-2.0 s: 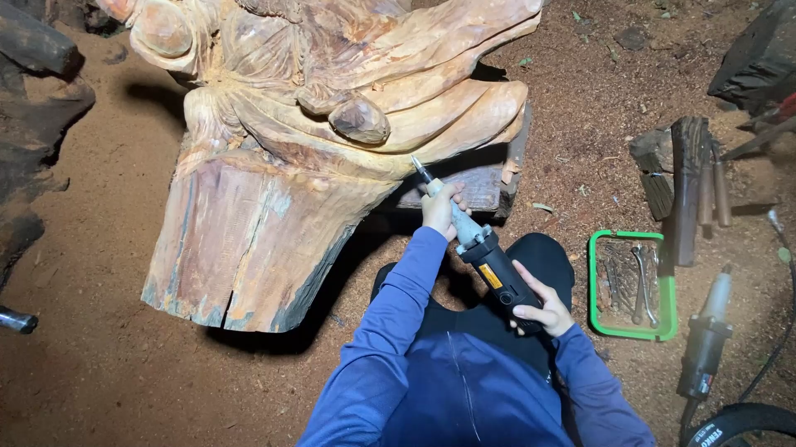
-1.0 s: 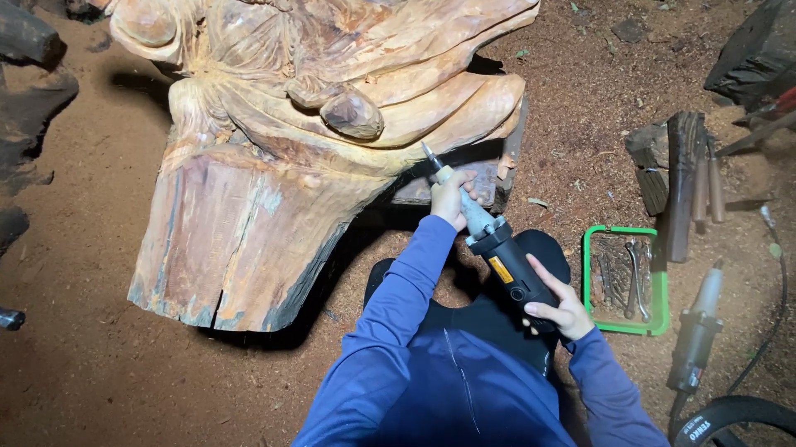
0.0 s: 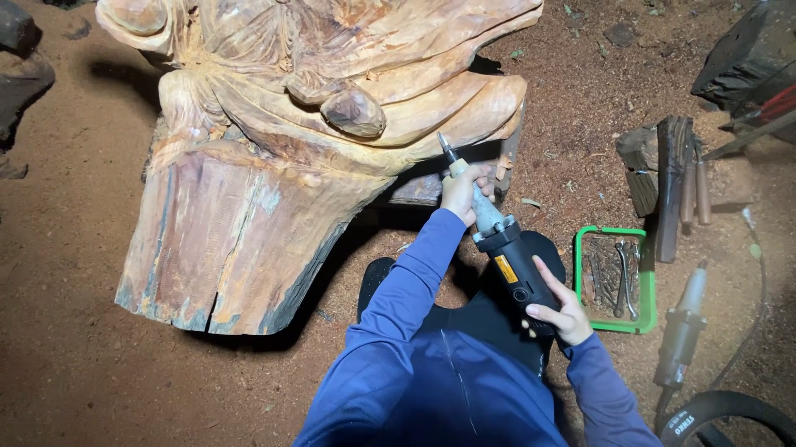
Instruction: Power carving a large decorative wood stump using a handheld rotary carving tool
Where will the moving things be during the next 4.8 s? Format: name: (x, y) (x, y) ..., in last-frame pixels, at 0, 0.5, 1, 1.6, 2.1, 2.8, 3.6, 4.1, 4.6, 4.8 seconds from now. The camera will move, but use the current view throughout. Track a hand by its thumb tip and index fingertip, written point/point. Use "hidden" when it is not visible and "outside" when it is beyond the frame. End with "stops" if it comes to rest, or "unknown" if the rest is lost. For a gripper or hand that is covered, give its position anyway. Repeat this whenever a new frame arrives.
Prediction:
black and grey rotary carving tool with yellow label: (499, 237) (494, 238) (486, 238) (481, 238) (503, 230) (491, 233) (493, 238) (483, 245) stops
left hand: (490, 169)/(488, 173) (483, 174)/(483, 174) (473, 176)/(472, 176) (464, 175)/(462, 175) (490, 162)/(495, 159) (472, 168)/(477, 165) (495, 170)/(489, 175) (480, 183)/(470, 181) (478, 184)/(467, 176) (476, 186)/(467, 173)
right hand: (527, 312)/(534, 260) (525, 314)/(530, 262) (522, 313)/(524, 261) (522, 312)/(521, 258) (537, 310)/(547, 251) (527, 308)/(534, 250) (499, 310)/(509, 267) (489, 312)/(501, 276) stops

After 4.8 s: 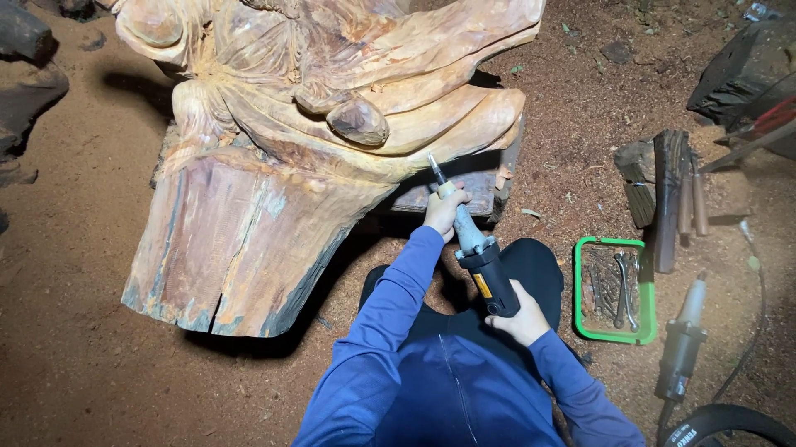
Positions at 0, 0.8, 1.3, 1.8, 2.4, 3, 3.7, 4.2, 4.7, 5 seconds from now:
black and grey rotary carving tool with yellow label: (478, 253) (473, 254) (493, 250) (483, 249) (476, 246) (500, 249) (480, 254) (470, 254) (494, 253) (490, 254)
left hand: (473, 196)/(465, 183) (466, 196)/(459, 181) (487, 185)/(478, 177) (471, 189)/(466, 176) (457, 189)/(452, 176) (504, 185)/(488, 183) (473, 197)/(466, 180) (458, 199)/(451, 182) (493, 195)/(485, 180) (486, 198)/(479, 181)
right hand: (482, 320)/(494, 282) (482, 317)/(494, 279) (498, 321)/(514, 284) (495, 321)/(508, 282) (494, 314)/(504, 275) (504, 315)/(518, 278) (487, 316)/(499, 279) (480, 314)/(492, 276) (493, 313)/(509, 277) (493, 315)/(506, 277)

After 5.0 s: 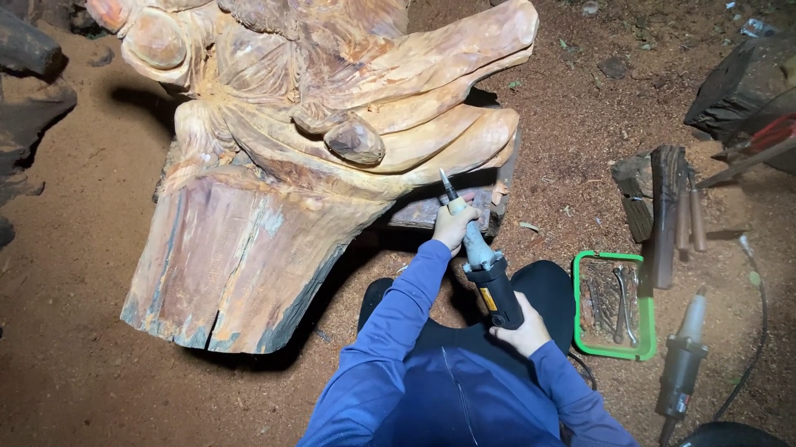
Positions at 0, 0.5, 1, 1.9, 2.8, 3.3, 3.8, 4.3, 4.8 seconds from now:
left hand: (481, 213)/(474, 195) (477, 212)/(470, 193) (474, 212)/(468, 192) (461, 214)/(455, 195) (483, 202)/(476, 190) (481, 202)/(474, 189) (474, 201)/(469, 188) stops

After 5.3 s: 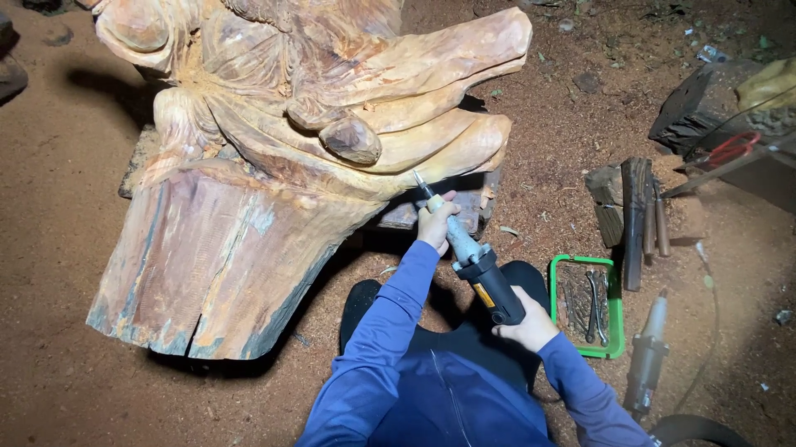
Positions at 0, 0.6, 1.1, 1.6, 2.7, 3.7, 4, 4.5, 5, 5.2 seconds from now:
black and grey rotary carving tool with yellow label: (475, 263) (471, 263) (507, 259) (497, 265) (493, 268) (484, 269) (474, 267) (500, 258) (500, 298) (497, 296)
left hand: (462, 208)/(455, 194) (455, 208)/(448, 195) (502, 198)/(496, 187) (496, 205)/(486, 199) (492, 208)/(480, 199) (476, 213)/(467, 196) (463, 212)/(455, 197) (500, 195)/(496, 186) (508, 228)/(508, 219) (487, 223)/(489, 212)
right hand: (490, 330)/(497, 290) (487, 329)/(493, 289) (511, 328)/(525, 292) (501, 330)/(513, 293) (496, 329)/(507, 291) (495, 332)/(502, 293) (489, 330)/(496, 290) (500, 326)/(517, 288) (504, 384)/(508, 345) (553, 397)/(527, 323)

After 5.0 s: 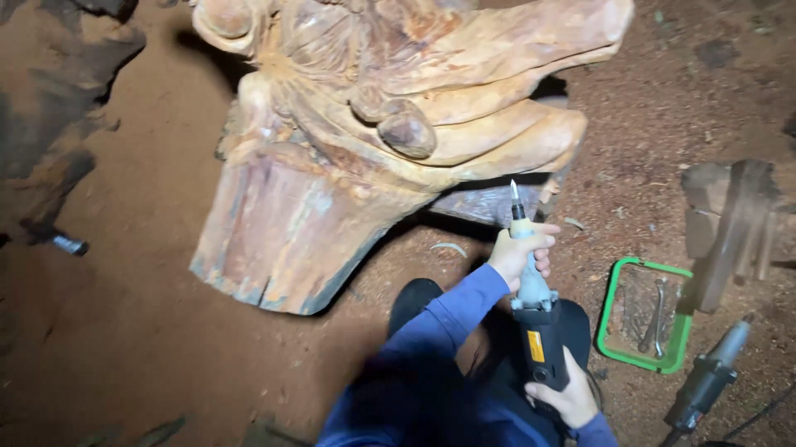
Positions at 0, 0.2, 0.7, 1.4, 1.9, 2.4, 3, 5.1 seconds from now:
black and grey rotary carving tool with yellow label: (535, 308) (524, 314) (439, 364) (142, 377) (130, 302) (261, 269) (321, 244) (265, 206)
left hand: (554, 242)/(558, 231) (528, 239)/(535, 225) (446, 265)/(454, 260) (214, 263)/(229, 264) (195, 201)/(188, 207) (311, 190)/(312, 200) (338, 185)/(362, 195) (311, 132)/(290, 142)
right hand: (525, 386)/(537, 351) (553, 423)/(551, 343) outside/(489, 399) outside outside/(150, 367) (173, 384)/(262, 328) (279, 325)/(330, 280) (202, 310)/(312, 266)

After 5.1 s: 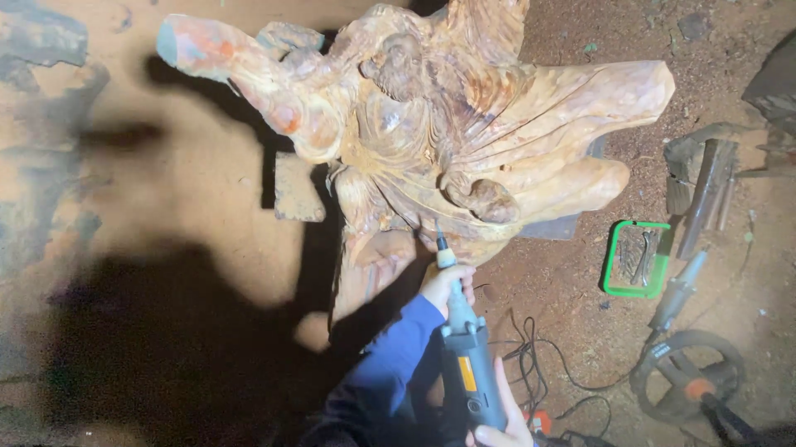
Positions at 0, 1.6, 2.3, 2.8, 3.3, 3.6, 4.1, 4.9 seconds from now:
black and grey rotary carving tool with yellow label: (464, 335) (493, 193) (460, 324) (460, 396) outside outside outside (676, 404)
left hand: (476, 269)/(465, 283) (470, 155)/(472, 163) (483, 257)/(491, 252) (468, 325)/(472, 315) outside outside outside (664, 328)/(663, 324)
right hand: (473, 426)/(500, 363) (525, 262)/(524, 190) (452, 408)/(491, 370) unknown

